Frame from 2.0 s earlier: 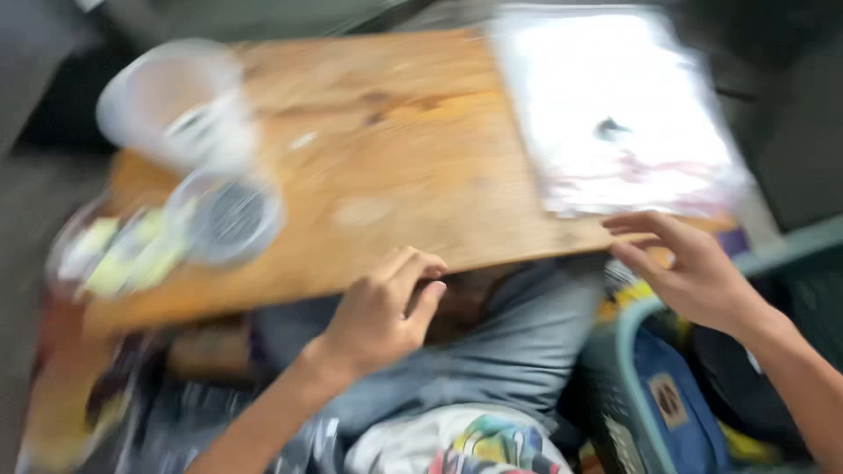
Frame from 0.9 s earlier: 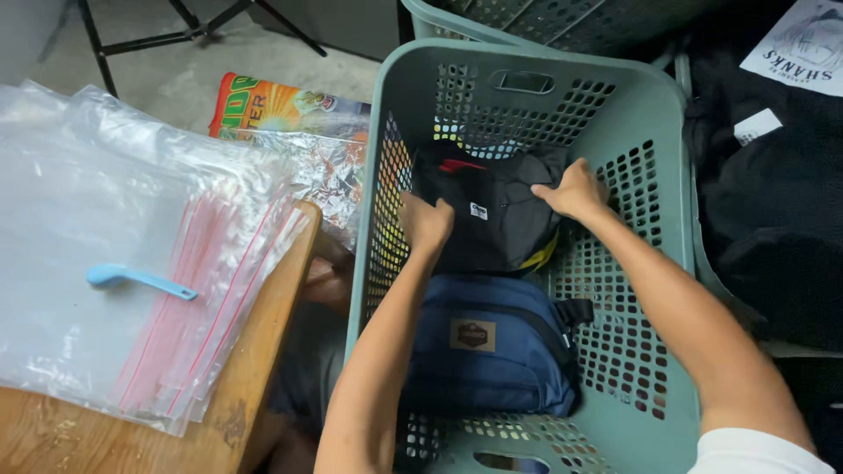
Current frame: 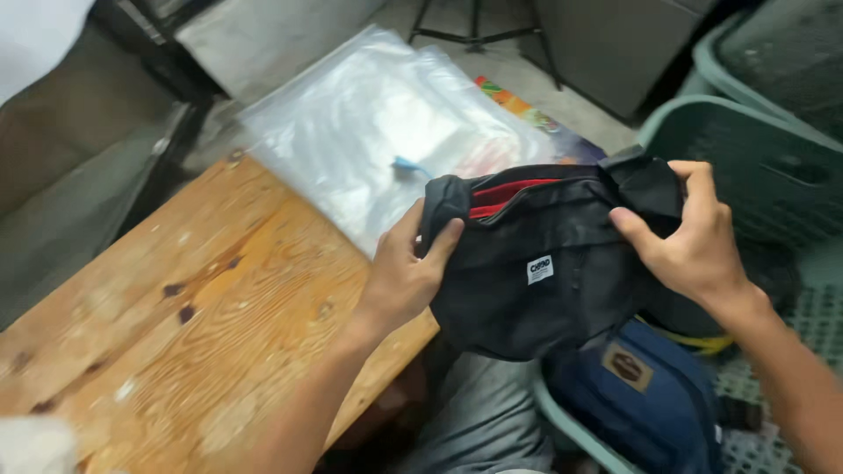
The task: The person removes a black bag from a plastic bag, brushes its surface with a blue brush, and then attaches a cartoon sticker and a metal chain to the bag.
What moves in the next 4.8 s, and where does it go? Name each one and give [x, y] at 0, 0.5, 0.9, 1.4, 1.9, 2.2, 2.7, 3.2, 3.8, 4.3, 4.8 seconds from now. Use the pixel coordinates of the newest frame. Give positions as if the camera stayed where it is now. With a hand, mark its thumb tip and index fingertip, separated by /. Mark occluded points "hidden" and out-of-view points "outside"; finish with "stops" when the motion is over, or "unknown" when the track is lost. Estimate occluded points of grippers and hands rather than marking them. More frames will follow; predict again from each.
black waist bag with white label: [547, 261] [223, 336] [225, 340] [210, 332] [224, 309] [246, 301] [200, 317] [178, 333] [171, 338] [169, 343] [181, 337]
blue brush: [415, 169] [415, 169] [415, 169] [415, 169] [419, 169] [421, 169] [256, 322] [215, 273] [235, 313] [242, 339] [289, 342]
left hand: [459, 220]/[461, 214] [153, 347]/[186, 382] [184, 356]/[188, 347] [210, 392]/[200, 392] [234, 392]/[224, 397] [245, 388]/[233, 394] [228, 390]/[213, 403] [216, 399]/[205, 412] [213, 394]/[199, 408] [206, 398]/[187, 397] [208, 397]/[219, 386]
right hand: [620, 216]/[667, 176] [311, 194]/[320, 203] [297, 220]/[297, 207] [203, 219]/[206, 217] [330, 194]/[331, 193] [424, 183]/[438, 175] [264, 323]/[246, 318] [212, 277]/[206, 266] [239, 322]/[231, 311] [249, 347]/[235, 342] [292, 345]/[284, 341]

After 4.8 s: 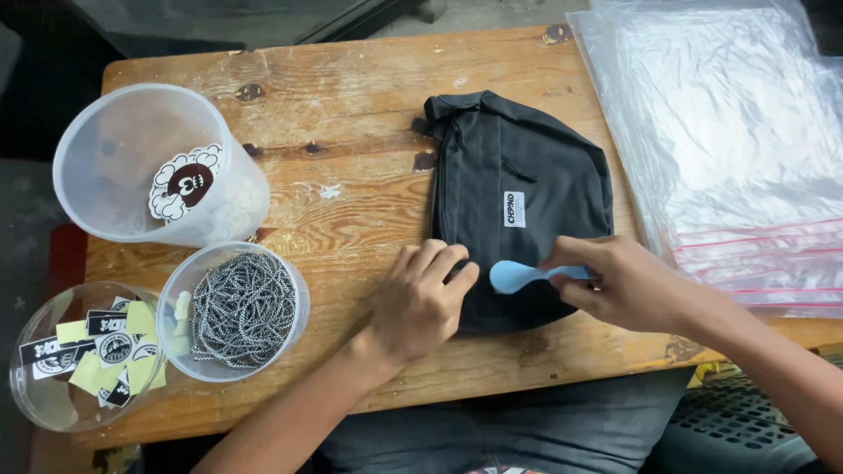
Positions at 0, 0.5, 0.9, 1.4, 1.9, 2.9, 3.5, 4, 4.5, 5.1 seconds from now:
black waist bag with white label: [519, 208] [520, 214] [520, 222] [524, 223] [523, 219] [526, 219] [527, 219] [528, 222] [537, 226] [543, 222]
blue brush: [537, 274] [550, 111] [566, 268] [540, 134] [544, 338] [571, 238] [527, 139] [638, 223] [686, 276] [605, 311]
left hand: [455, 274]/[470, 271] [490, 302]/[464, 287] [488, 289]/[463, 288] [470, 282]/[462, 289] [477, 281]/[460, 287] [505, 309]/[499, 285] [504, 311]/[497, 291] [505, 307]/[494, 289] [571, 324]/[557, 303] [567, 275]/[560, 296]
right hand: [556, 284]/[544, 272] [558, 124]/[561, 109] [591, 285]/[582, 267] [553, 148]/[540, 120] [563, 341]/[556, 341] [588, 259]/[586, 241] [549, 147]/[540, 140] [650, 234]/[651, 228] [703, 292]/[698, 283] [613, 337]/[615, 314]

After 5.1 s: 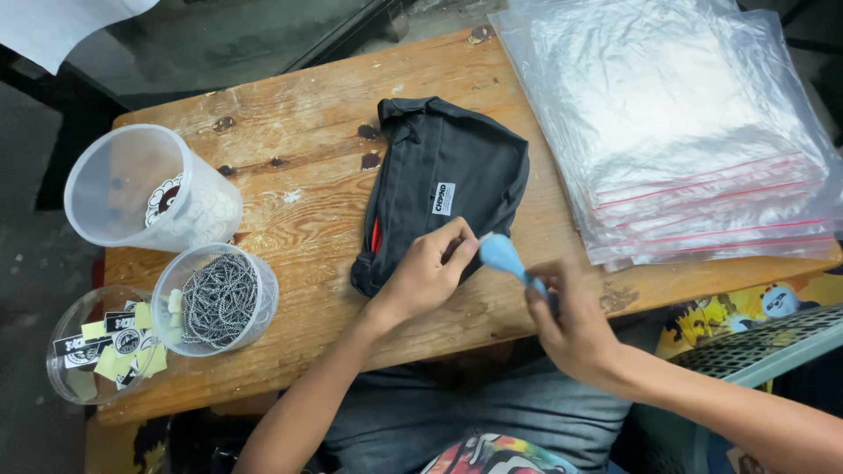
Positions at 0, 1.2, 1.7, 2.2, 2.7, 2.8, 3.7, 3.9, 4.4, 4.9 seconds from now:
black waist bag with white label: [445, 195] [439, 211] [442, 211] [454, 208] [435, 228] [436, 229] [444, 218] [444, 226] stops
blue brush: [518, 269] [544, 196] [535, 264] [540, 279] [512, 287] [517, 283] [505, 132] [486, 148] [420, 120] [474, 146]
left hand: [471, 238]/[471, 258] [512, 177]/[500, 198] [520, 162]/[500, 188] [396, 267]/[413, 238] [366, 342]/[402, 301] [371, 324]/[408, 296] [384, 148]/[368, 155] [387, 177]/[353, 169] [380, 199]/[366, 175] [387, 200]/[397, 180]
right hand: [534, 292]/[534, 272] [553, 215]/[550, 198] [551, 277]/[549, 275] [559, 299]/[550, 281] [533, 278]/[523, 270] [526, 271]/[528, 261] [490, 165]/[521, 154] [485, 159]/[512, 159] [428, 133]/[428, 115] [491, 164]/[488, 152]

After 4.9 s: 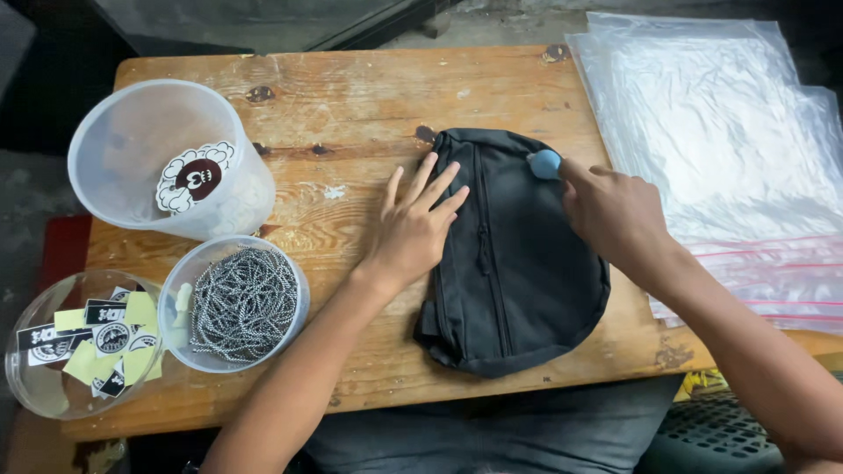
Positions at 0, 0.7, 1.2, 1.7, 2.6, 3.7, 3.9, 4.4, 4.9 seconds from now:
blue brush: [555, 170] [576, 292] [506, 393] [498, 189] [591, 334] [544, 164] [599, 223] [592, 331] [432, 218]
left hand: [453, 213]/[466, 192] [459, 228]/[478, 196] [459, 227]/[467, 186] [458, 229]/[463, 192] [454, 237]/[489, 210] [465, 233]/[479, 213] [464, 235]/[479, 214] [462, 232]/[481, 215] [377, 180]/[386, 171]
right hand: [572, 192]/[568, 179] [600, 307]/[588, 295] [523, 384]/[518, 388] [512, 199]/[510, 182] [613, 345]/[599, 339] [552, 179]/[553, 171] [612, 238]/[612, 229] [574, 375]/[607, 335] [439, 251]/[460, 231]

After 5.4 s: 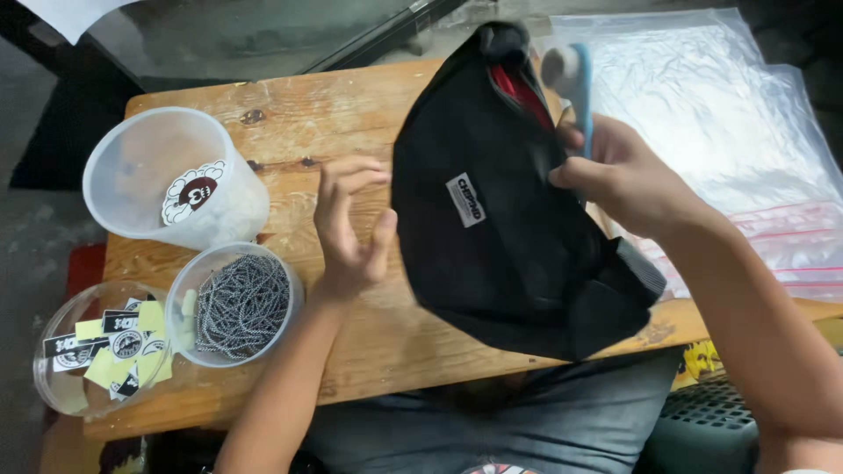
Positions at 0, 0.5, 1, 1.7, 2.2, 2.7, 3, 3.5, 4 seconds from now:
black waist bag with white label: [507, 211] [493, 239] [490, 236] stops
blue brush: [580, 100] [566, 169] [658, 99] [668, 125] stops
cartoon skull-and-crossbones tag: [195, 194] [195, 194] [195, 194] [195, 194] [195, 194] [195, 194] [195, 194] [201, 189] [134, 170]
left hand: [392, 209]/[388, 178] [453, 251]/[455, 237] [464, 247]/[464, 235] [462, 251]/[460, 239] [425, 292]/[427, 285] [172, 358]/[190, 351] [133, 312]/[150, 296] [137, 263]/[140, 229] [78, 250]/[13, 212]
right hand: [545, 174]/[567, 145] [577, 185]/[581, 181] [671, 136]/[675, 126] [584, 314]/[587, 298] [495, 302]/[503, 302] [280, 293]/[285, 275] [214, 263]/[222, 263] [216, 189]/[216, 174] [163, 149]/[163, 142]

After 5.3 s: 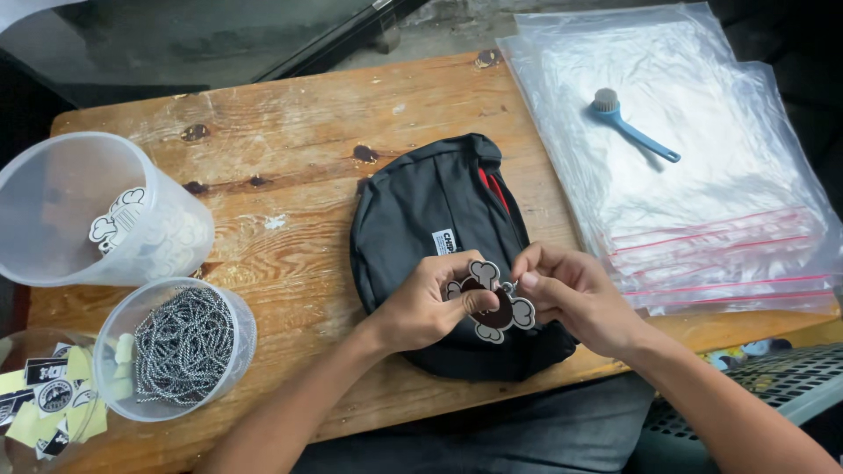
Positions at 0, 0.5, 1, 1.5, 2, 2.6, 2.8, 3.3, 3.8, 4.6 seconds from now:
cartoon skull-and-crossbones tag: [489, 302] [488, 305] [477, 297] [477, 301] [454, 304] stops
short metal ball chain: [510, 286] [508, 290] [503, 282] [509, 285] [500, 292] [508, 309] [511, 314] [545, 306] [544, 308] [556, 333]
left hand: [504, 291]/[490, 297] [504, 295]/[496, 301] [499, 290]/[491, 283] [492, 297]/[491, 282] [471, 301]/[477, 275] [512, 319]/[515, 282] [519, 301]/[521, 294] [540, 297]/[538, 296] [537, 299]/[536, 299] [559, 338]/[553, 333]
right hand: [522, 277]/[514, 276] [513, 286]/[504, 284] [508, 291]/[498, 266] [532, 270]/[523, 270] [535, 281]/[526, 276] [526, 297]/[531, 284] [526, 299]/[535, 269] [544, 353]/[566, 348] [568, 333]/[575, 324] [560, 311]/[562, 312]

